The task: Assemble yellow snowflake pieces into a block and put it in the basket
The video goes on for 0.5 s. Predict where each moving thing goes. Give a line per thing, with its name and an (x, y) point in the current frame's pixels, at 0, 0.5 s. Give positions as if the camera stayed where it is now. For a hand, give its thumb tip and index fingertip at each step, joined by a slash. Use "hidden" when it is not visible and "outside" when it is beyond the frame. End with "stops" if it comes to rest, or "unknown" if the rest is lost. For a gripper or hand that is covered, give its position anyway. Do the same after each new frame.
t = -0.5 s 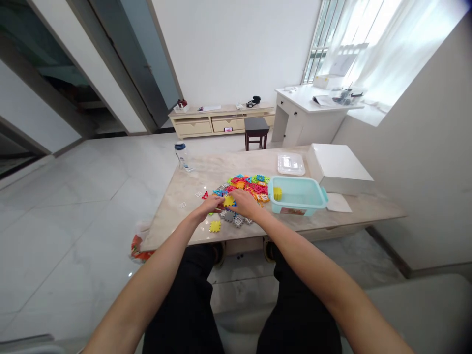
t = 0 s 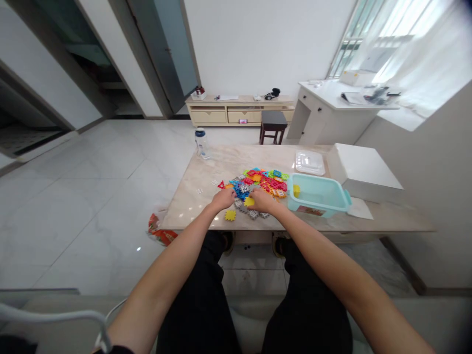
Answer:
yellow snowflake piece: (249, 202) (240, 208)
right hand: (248, 208)/(251, 201) (239, 216)/(241, 207)

